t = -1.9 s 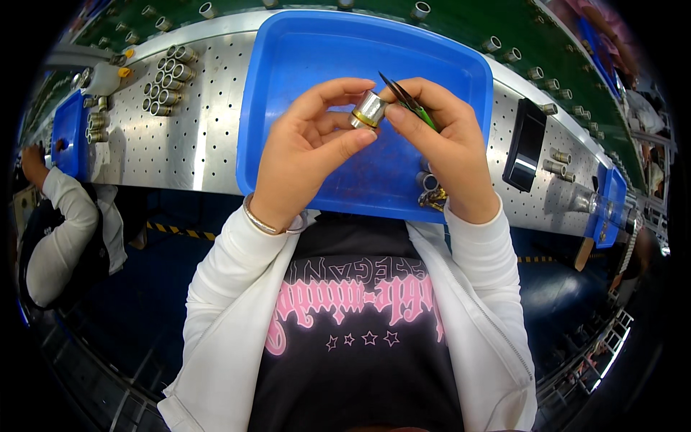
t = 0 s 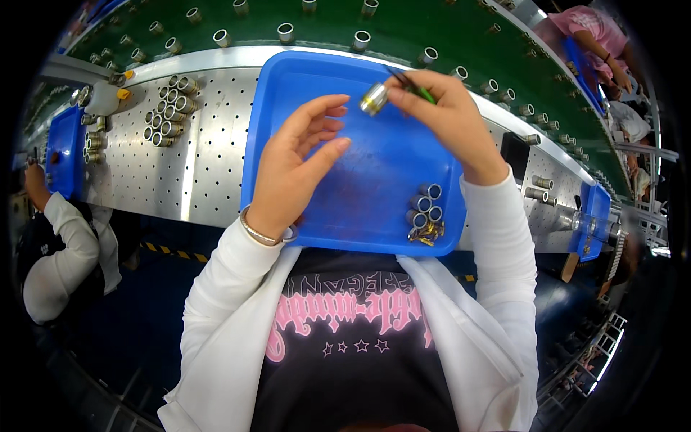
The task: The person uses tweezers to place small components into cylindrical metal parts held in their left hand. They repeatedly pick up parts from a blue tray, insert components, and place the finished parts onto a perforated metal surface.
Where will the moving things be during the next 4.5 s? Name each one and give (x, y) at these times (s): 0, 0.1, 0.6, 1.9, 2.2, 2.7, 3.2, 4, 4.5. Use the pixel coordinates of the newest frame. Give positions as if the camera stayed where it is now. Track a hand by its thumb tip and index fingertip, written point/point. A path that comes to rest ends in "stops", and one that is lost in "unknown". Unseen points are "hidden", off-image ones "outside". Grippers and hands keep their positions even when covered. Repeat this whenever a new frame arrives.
green-handled snips: (415, 89) (399, 130) (417, 159) (438, 148) (447, 155) (446, 147) (451, 139) (452, 118) (518, 131)
metal cylinder with yellow band: (374, 99) (358, 139) (360, 146) (376, 154) (377, 147) (378, 151) (378, 153) (384, 160) (368, 144)
left hand: (346, 143)/(345, 101) (360, 161)/(358, 109) (359, 164)/(356, 117) (370, 166)/(372, 128) (368, 157)/(374, 122) (374, 164)/(374, 126) (375, 166)/(375, 130) (377, 178)/(378, 131) (365, 163)/(364, 118)
right hand: (391, 94)/(384, 93) (380, 132)/(374, 124) (380, 161)/(379, 148) (416, 154)/(421, 144) (422, 159)/(430, 151) (412, 155)/(415, 147) (416, 143)/(416, 140) (417, 120)/(412, 117) (499, 116)/(491, 115)

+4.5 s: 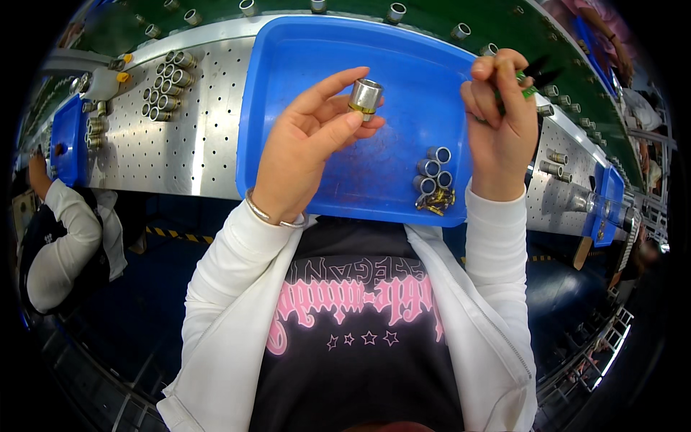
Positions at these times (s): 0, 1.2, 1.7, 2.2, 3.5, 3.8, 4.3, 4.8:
green-handled snips: (527, 80) (460, 66) (409, 114) (416, 112) (424, 117) (442, 124) (412, 118) (412, 118)
metal cylinder with yellow band: (365, 97) (353, 89) (355, 90) (358, 93) (363, 104) (369, 112) (352, 89) (357, 94)
left hand: (361, 115)/(360, 72) (349, 103)/(349, 68) (355, 106)/(350, 69) (353, 108)/(352, 71) (366, 122)/(367, 84) (366, 126)/(376, 88) (358, 105)/(353, 67) (367, 116)/(358, 69)
right hand: (505, 64)/(496, 63) (455, 79)/(447, 45) (390, 119)/(396, 101) (390, 122)/(399, 104) (408, 121)/(406, 98) (421, 115)/(422, 98) (391, 128)/(400, 101) (392, 120)/(398, 106)

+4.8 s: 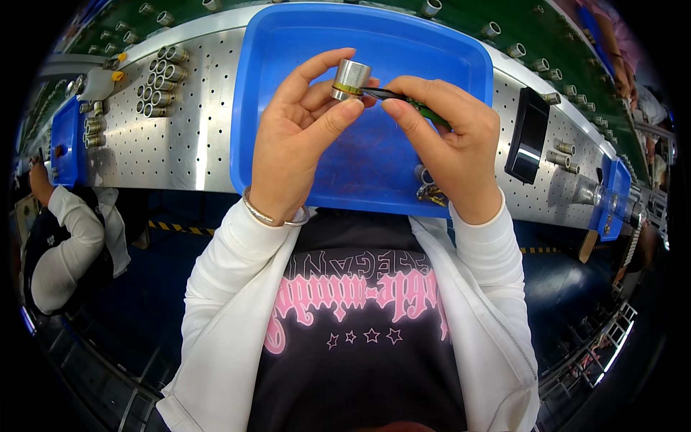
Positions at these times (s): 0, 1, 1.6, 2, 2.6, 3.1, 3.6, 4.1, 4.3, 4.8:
green-handled snips: (409, 104) (414, 107) (425, 80) (444, 47) outside (433, 4) (381, 103) (419, 99) (441, 101) (453, 105)
metal cylinder with yellow band: (351, 80) (352, 83) (378, 103) (402, 60) outside stops
metal cylinder with yellow band: (490, 30) (490, 30) (490, 30) (490, 30) (490, 30) outside (332, 91) (326, 84) (328, 82) (372, 110)
left hand: (360, 103)/(350, 54) (360, 106)/(350, 57) (352, 97)/(391, 93) (336, 88)/(367, 83) (332, 105)/(346, 103) (333, 101)/(339, 71) (352, 115)/(350, 64) (334, 99)/(343, 65) (334, 98)/(344, 64) (366, 129)/(364, 66)
right hand: (388, 107)/(394, 91) (390, 113)/(397, 96) (390, 91)/(389, 88) (418, 43)/(418, 45) outside (414, 7)/(413, 7) (374, 108)/(361, 83) (376, 106)/(376, 98) (393, 110)/(394, 102) (413, 116)/(409, 92)

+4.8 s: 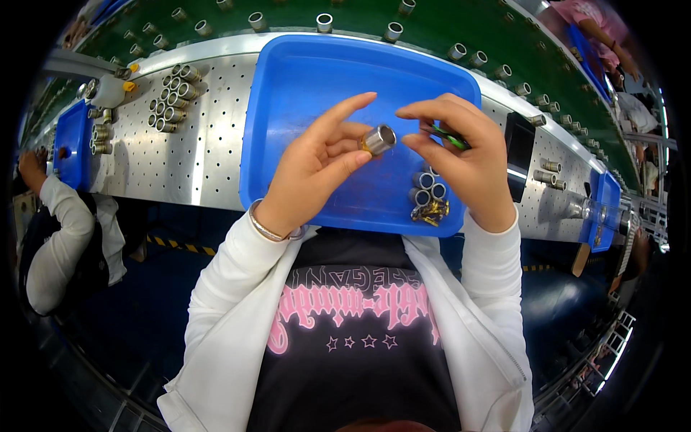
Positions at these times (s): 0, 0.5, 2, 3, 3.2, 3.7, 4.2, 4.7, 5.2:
green-handled snips: (444, 134) (435, 125) (392, 124) (390, 124) (399, 122) (401, 123) (409, 133) (400, 124) (393, 128)
metal cylinder with yellow band: (378, 140) (366, 126) (341, 106) (342, 111) (345, 110) (345, 112) (354, 121) (337, 106) (342, 109)
left hand: (368, 156)/(367, 98) (356, 138)/(360, 101) (341, 122)/(337, 84) (345, 126)/(343, 90) (339, 118)/(346, 90) (345, 125)/(349, 90) (352, 136)/(360, 98) (344, 122)/(339, 86) (353, 132)/(340, 86)
right hand: (409, 144)/(407, 124) (412, 133)/(419, 122) (377, 131)/(382, 116) (380, 132)/(375, 115) (387, 127)/(382, 107) (387, 124)/(382, 108) (398, 129)/(390, 114) (380, 133)/(390, 107) (376, 133)/(382, 119)

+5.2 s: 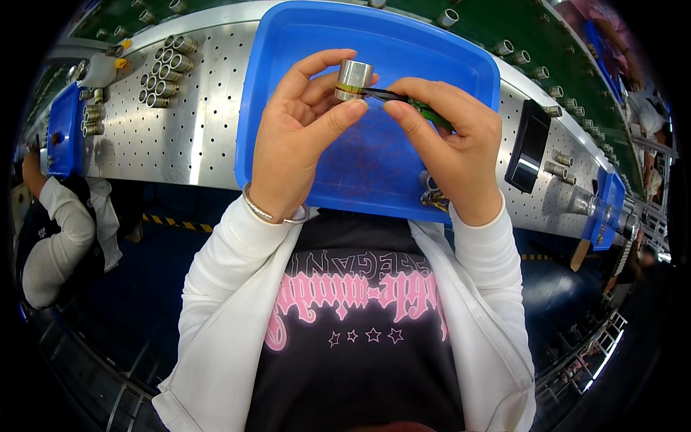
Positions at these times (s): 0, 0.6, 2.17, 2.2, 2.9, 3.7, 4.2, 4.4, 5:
green-handled snips: (410, 105) (429, 97) (421, 70) (418, 77) (454, 98) (463, 121) (455, 99) (452, 102) (444, 101)
metal cylinder with yellow band: (353, 80) (362, 87) outside outside outside outside outside outside hidden
metal cylinder with yellow band: (448, 18) (448, 18) (375, 80) (371, 87) (362, 90) (374, 90) (394, 111) (381, 97) (380, 97)
left hand: (365, 107)/(351, 55) (370, 112)/(361, 61) (366, 109)/(368, 65) (368, 112)/(370, 66) (357, 104)/(362, 69) (367, 107)/(365, 58) (383, 127)/(387, 81) (373, 109)/(379, 74) (374, 116)/(379, 75)
right hand: (391, 109)/(398, 94) (396, 100)/(399, 85) (400, 76)/(393, 68) (398, 83)/(392, 73) (408, 107)/(408, 104) (425, 123)/(424, 105) (429, 108)/(433, 96) (433, 107)/(442, 96) (419, 112)/(426, 95)

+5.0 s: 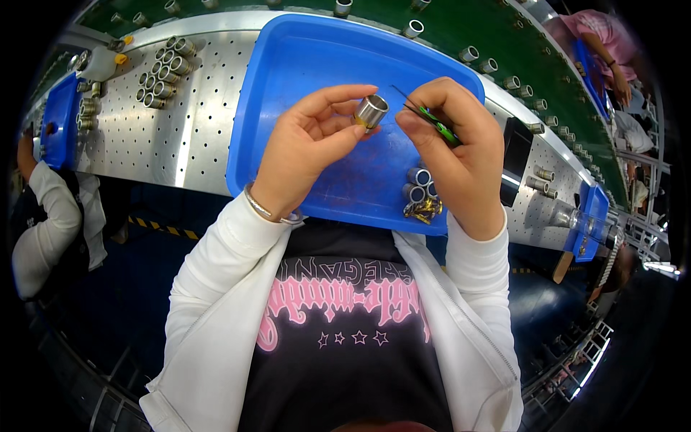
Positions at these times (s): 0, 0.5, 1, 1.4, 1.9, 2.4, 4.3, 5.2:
green-handled snips: (430, 118) (408, 116) (408, 123) (412, 118) (418, 117) (418, 116) (410, 126) (428, 99)
metal cylinder with yellow band: (370, 112) (353, 93) (358, 98) (355, 97) (357, 98) (359, 100) hidden (383, 99)
left hand: (363, 130)/(370, 91) (347, 109)/(349, 70) (353, 115)/(351, 73) (356, 114)/(353, 73) (346, 106)/(356, 78) (351, 114)/(360, 81) unknown
right hand: (406, 127)/(413, 112) (388, 124)/(397, 103) (389, 126)/(395, 114) (386, 125)/(395, 111) (394, 121)/(396, 104) (393, 115)/(396, 102) (384, 128)/(392, 117) (395, 99)/(397, 90)

